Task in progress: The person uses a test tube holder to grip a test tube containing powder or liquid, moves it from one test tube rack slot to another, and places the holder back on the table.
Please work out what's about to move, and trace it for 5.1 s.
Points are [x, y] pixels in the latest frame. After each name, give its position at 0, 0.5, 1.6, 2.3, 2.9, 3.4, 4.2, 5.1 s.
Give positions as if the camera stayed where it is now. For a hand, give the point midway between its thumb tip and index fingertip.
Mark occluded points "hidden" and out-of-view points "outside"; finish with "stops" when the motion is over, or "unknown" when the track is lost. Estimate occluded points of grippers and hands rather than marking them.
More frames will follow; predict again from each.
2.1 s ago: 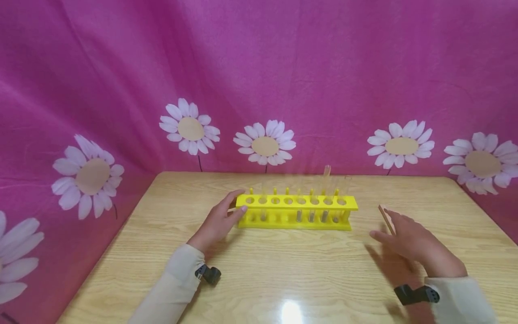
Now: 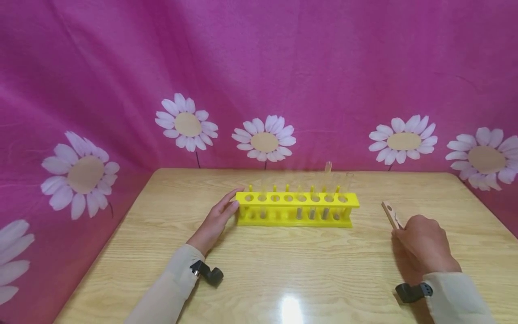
wooden test tube holder: [397, 222] [396, 220] [389, 186] [357, 172] [331, 167] [308, 171] [288, 182] [280, 186]
right hand: [396, 235] [399, 231] [391, 192] [359, 179] [334, 177] [313, 181] [295, 194] [289, 199]

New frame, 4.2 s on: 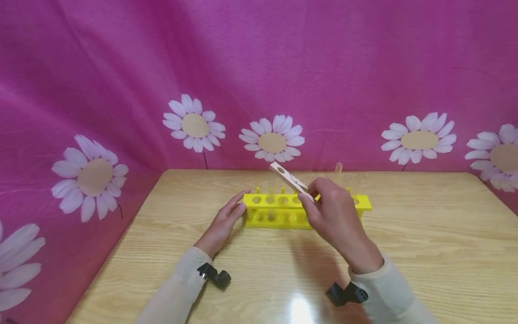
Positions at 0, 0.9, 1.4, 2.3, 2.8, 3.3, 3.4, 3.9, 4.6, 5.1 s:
wooden test tube holder: [297, 184] [288, 188] [288, 189] [285, 193] [285, 197] [284, 200] stops
right hand: [304, 196] [297, 201] [297, 202] [296, 205] [295, 208] [295, 210] stops

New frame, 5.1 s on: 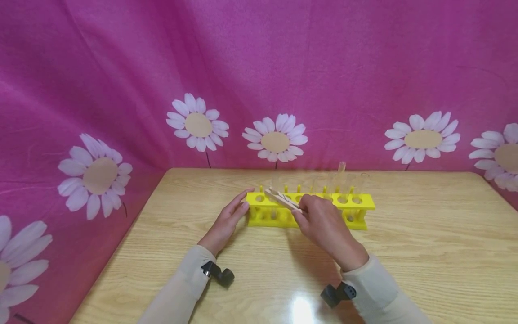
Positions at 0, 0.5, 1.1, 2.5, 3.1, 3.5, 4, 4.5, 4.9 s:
wooden test tube holder: [288, 202] [289, 200] [290, 198] [296, 189] [302, 186] [307, 184] [312, 185] [311, 186] [306, 188]
glass test tube with powder: [274, 196] [274, 195] [276, 193] [282, 179] [286, 177] [290, 174] [295, 174] [295, 176] [292, 179]
right hand: [296, 212] [298, 210] [299, 209] [305, 201] [309, 199] [315, 196] [321, 196] [320, 198] [316, 200]

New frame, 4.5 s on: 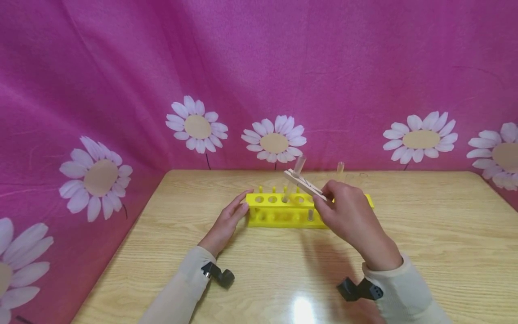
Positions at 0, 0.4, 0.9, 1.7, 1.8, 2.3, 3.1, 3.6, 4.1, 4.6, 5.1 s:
wooden test tube holder: [309, 186] [305, 188] [302, 191] [297, 196] [297, 197] [298, 200] [299, 202] [299, 202] [299, 203] [299, 200] [299, 194]
glass test tube with powder: [294, 176] [291, 179] [288, 183] [285, 190] [284, 190] [284, 193] [286, 197] stops
right hand: [318, 198] [314, 200] [312, 203] [309, 206] [309, 206] [310, 209] [311, 211] [311, 212] [310, 211] [309, 210] [310, 205]

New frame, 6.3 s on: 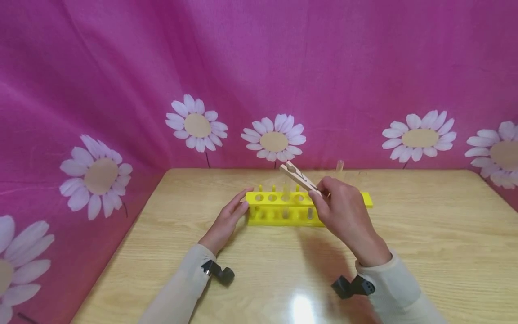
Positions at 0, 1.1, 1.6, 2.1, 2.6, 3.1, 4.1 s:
wooden test tube holder: [304, 181] [377, 173] [409, 179] [411, 183] [414, 193] [418, 203] [417, 217]
right hand: [314, 194] [381, 183] [410, 186] [412, 191] [414, 201] [417, 213] [418, 228]

